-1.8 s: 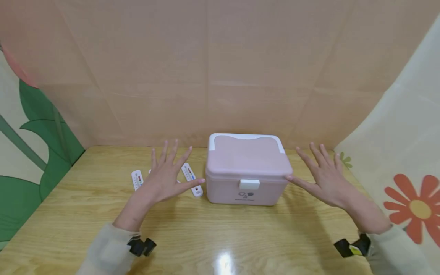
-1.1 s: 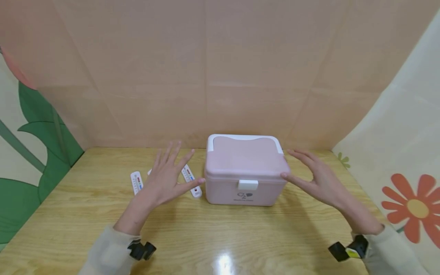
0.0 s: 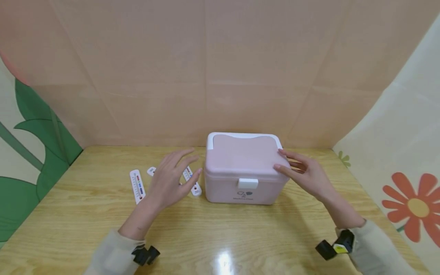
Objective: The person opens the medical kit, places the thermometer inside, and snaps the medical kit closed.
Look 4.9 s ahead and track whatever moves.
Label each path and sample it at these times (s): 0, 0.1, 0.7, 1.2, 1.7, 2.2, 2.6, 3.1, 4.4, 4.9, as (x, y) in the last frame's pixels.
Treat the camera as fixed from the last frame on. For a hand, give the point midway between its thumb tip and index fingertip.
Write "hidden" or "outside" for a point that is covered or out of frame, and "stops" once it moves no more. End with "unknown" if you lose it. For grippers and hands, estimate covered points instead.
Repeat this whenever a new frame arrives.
left hand: (207, 165) (207, 165) (213, 168) (227, 173) (242, 181) (251, 184) (252, 182) (253, 180) (257, 186) (257, 192)

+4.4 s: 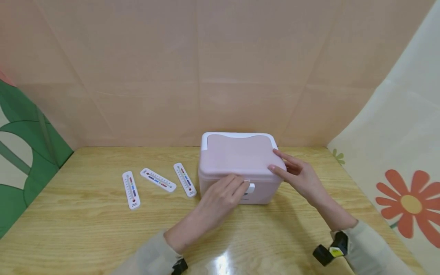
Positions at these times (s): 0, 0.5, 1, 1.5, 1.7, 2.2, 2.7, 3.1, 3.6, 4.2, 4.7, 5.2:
left hand: (252, 187) (253, 192) (252, 196) (250, 197) (250, 197) (250, 197) (250, 197) (249, 193) (236, 175) (225, 170) (216, 167) (215, 168)
right hand: (282, 159) (282, 159) (281, 159) (282, 159) (282, 159) (282, 159) (282, 159) (282, 159) (286, 161) (289, 165) (289, 168) (289, 171)

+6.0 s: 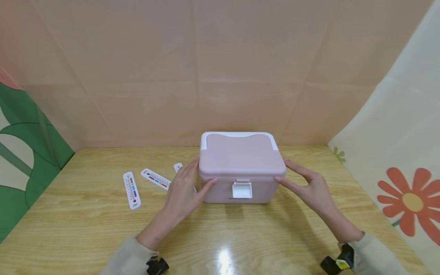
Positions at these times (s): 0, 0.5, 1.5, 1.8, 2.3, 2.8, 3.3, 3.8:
left hand: (215, 168) (216, 167) (216, 161) (216, 158) (216, 154) (216, 148) (216, 142) (214, 139)
right hand: (289, 170) (289, 169) (292, 164) (293, 161) (295, 155) (295, 149) (296, 141) (295, 138)

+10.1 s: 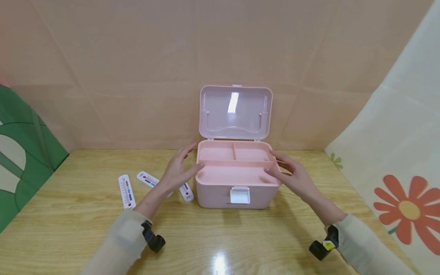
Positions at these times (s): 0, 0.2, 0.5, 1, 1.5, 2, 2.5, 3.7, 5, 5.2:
white thermometer: (185, 190) (185, 190) (185, 190) (185, 190) (185, 190) (185, 190) (185, 190) (182, 181) stops
left hand: (208, 153) (206, 155) (203, 157) (199, 161) (191, 165) (189, 172) (190, 175) (193, 187) (187, 188) (187, 187)

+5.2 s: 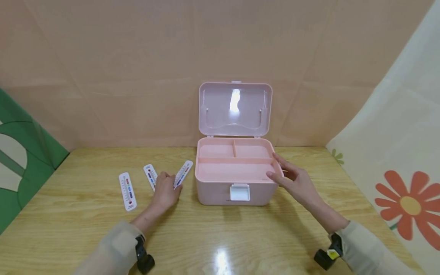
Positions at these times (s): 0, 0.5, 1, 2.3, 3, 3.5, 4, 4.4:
white thermometer: (181, 176) (181, 173) (179, 173) (173, 164) (173, 159) (185, 158) (196, 160) (204, 159)
white thermometer: (153, 180) (151, 175) (158, 188) stops
left hand: (187, 185) (184, 179) (183, 177) (176, 169) (177, 164) (188, 162) (198, 163) (206, 163)

